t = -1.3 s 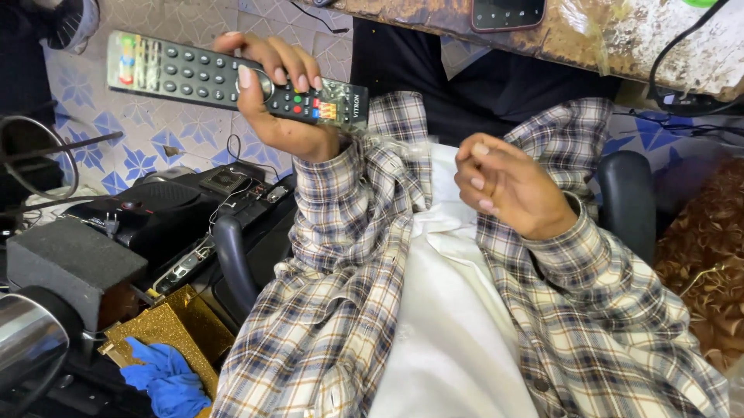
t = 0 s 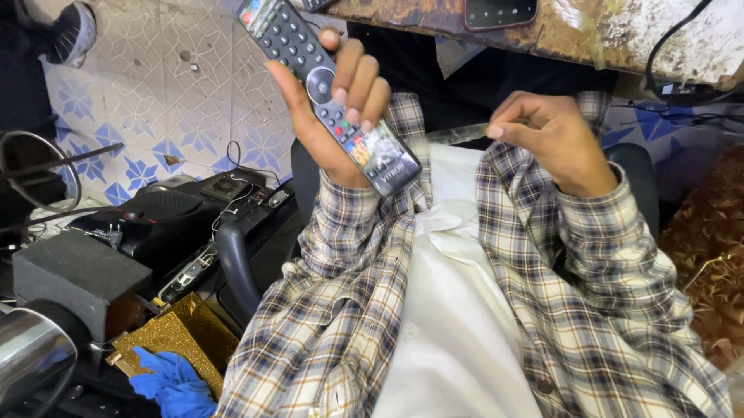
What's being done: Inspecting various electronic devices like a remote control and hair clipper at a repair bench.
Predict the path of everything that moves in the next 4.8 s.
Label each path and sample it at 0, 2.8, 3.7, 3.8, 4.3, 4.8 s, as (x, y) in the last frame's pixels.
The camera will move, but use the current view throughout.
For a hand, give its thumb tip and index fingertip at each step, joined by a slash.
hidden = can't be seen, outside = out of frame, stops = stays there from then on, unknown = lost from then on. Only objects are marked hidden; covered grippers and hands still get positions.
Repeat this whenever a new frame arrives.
black remote control: (323, 88) (219, 63) (274, 71) (276, 71) (283, 71) (287, 77)
clear yellowish adhesive tape: (453, 135) hidden (571, 7) (572, 9) outside outside
left hand: (268, 66)/(327, 48) (184, 57)/(216, 17) (257, 56)/(286, 34) (262, 56)/(289, 34) (272, 54)/(296, 38) (280, 61)/(301, 42)
right hand: (487, 131)/(491, 135) outside/(743, 66) (542, 40)/(582, 7) (535, 27)/(583, 6) outside unknown

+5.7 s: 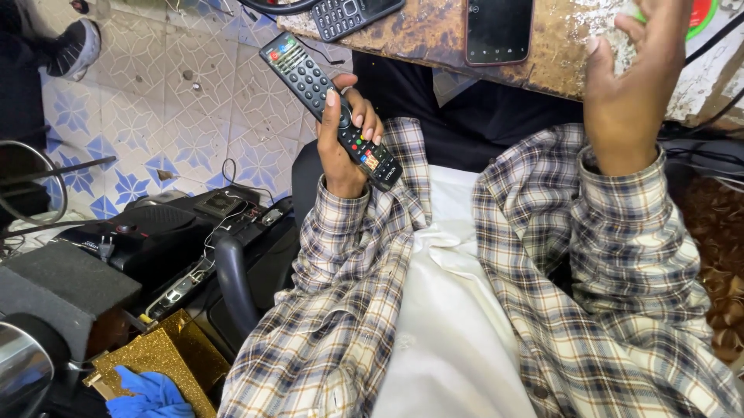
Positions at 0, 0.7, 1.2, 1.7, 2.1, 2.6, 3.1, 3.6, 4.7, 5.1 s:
black remote control: (330, 110) (330, 113) (329, 114) (335, 113) (337, 116) (353, 116) (366, 119) (384, 113) (318, 96) (275, 85)
clear yellowish adhesive tape: (604, 41) (621, 40) (623, 46) (629, 32) (605, 51) (578, 76) (578, 76) (578, 76) (403, 178) (415, 186)
left hand: (332, 95)/(354, 79) (332, 98)/(351, 84) (331, 100)/(349, 86) (338, 100)/(357, 87) (340, 102)/(359, 89) (315, 110)/(370, 84) (362, 103)/(364, 94) (408, 112)/(391, 101) (316, 88)/(324, 88) (314, 88)/(304, 77)
right hand: (605, 34)/outside outside (604, 57)/(647, 95) (671, 22)/(664, 12) (619, 35)/(628, 36) (468, 155)/(452, 143) (434, 172)/(457, 132) (455, 153)/(458, 153) (418, 196)/(420, 204) (461, 215)/(462, 220)

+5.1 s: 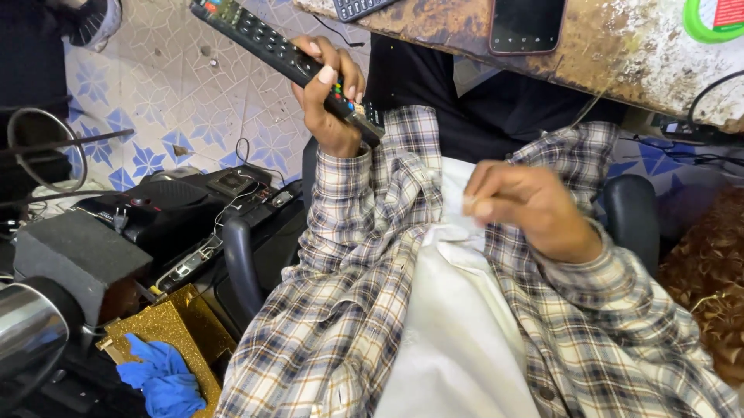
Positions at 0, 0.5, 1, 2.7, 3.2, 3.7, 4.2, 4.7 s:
black remote control: (291, 65) (317, 69) (261, 84) (333, 99) (356, 101) (364, 99) (370, 97) (376, 98)
clear yellowish adhesive tape: (430, 176) (492, 92) (504, 102) (652, 52) (653, 14) (651, 36) (669, 36) (668, 26)
left hand: (331, 69)/(321, 57) (309, 70)/(328, 51) (253, 70)/(271, 63) (327, 88)/(345, 87) (358, 92)/(377, 93) (368, 90)/(396, 95) (373, 87)/(404, 93) (380, 87)/(409, 92)
right hand: (477, 209)/(477, 214) (609, 87)/(610, 101) (650, 125)/(651, 131) outside (673, 38)/(663, 38) (605, 99)/(683, 12) (695, 41)/(726, 24) (658, 68)/(672, 35)

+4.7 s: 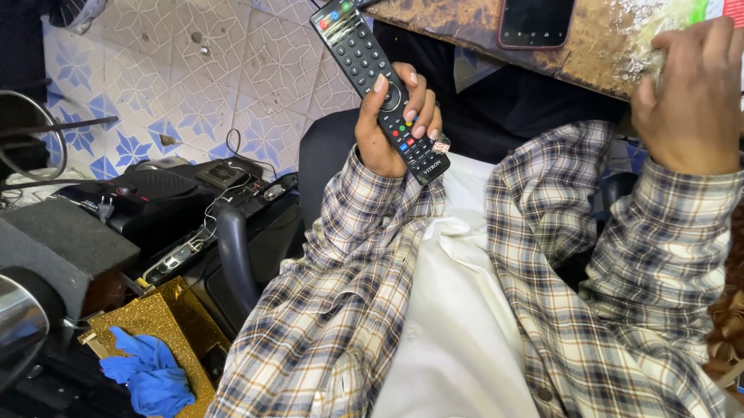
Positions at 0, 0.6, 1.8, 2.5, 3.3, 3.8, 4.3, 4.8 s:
black remote control: (380, 91) (383, 89) (386, 96) (379, 96) (390, 98) (394, 106) (381, 104) (385, 100)
clear yellowish adhesive tape: (663, 35) (705, 30) (695, 11) (620, 65) (711, 44) hidden hidden hidden
right hand: (651, 76)/(666, 44) (691, 38)/(701, 48) outside/(667, 10) (610, 82)/(633, 24) (672, 2)/(688, 35) outside/(693, 15) (652, 50)/(639, 0) (578, 79)/(602, 36)

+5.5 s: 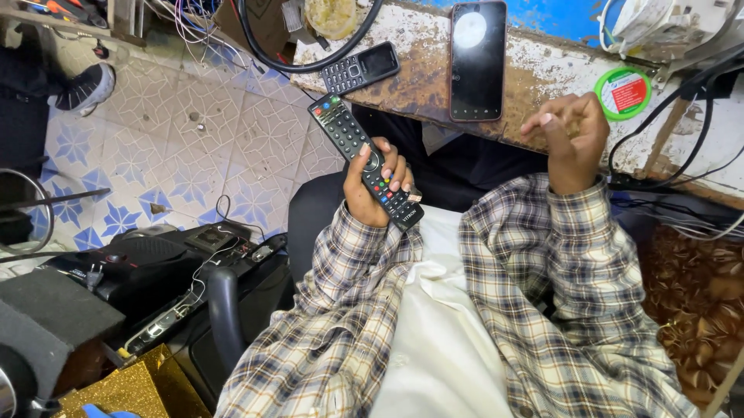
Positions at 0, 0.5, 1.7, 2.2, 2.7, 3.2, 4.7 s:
black remote control: (366, 161) (407, 115) (413, 107) (403, 108) (377, 120) (377, 137) (347, 135)
clear yellowish adhesive tape: (566, 123) (538, 101) (582, 108) (578, 100) (573, 91) (573, 91) (571, 79)
left hand: (367, 147)/(387, 152) (427, 110)/(432, 78) (435, 100)/(445, 72) (423, 99)/(438, 76) (358, 113)/(412, 87) (359, 134)/(428, 132) (321, 116)/(368, 130)
right hand: (546, 109)/(562, 122) (528, 89)/(525, 82) (556, 77)/(572, 91) (571, 105)/(559, 66) (551, 115)/(540, 113) (441, 169)/(436, 176) (576, 91)/(588, 94)

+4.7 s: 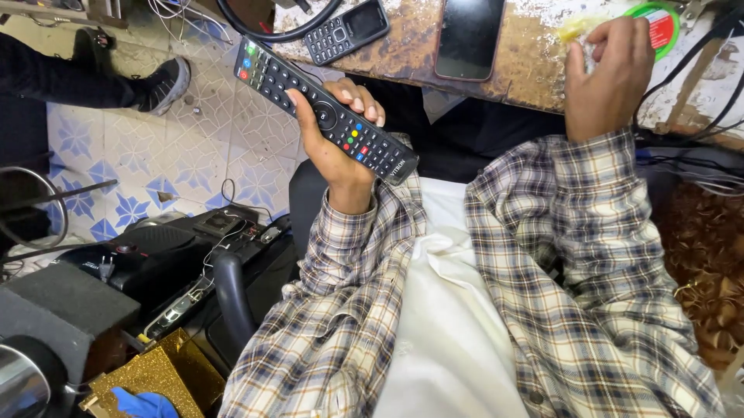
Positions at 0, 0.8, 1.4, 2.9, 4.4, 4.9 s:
black remote control: (325, 113) (336, 113) (333, 117) (341, 112) stops
clear yellowish adhesive tape: (574, 30) (558, 46) (589, 75) (628, 65) hidden (612, 62)
left hand: (295, 93)/(347, 105) (309, 93)/(359, 109) (306, 95)/(355, 111) (314, 92)/(365, 108) stops
right hand: (583, 43)/(596, 46) (572, 34)/(570, 24) (591, 41)/(597, 27) (601, 39)/outside (631, 52)/(592, 73) (637, 51)/(587, 60)

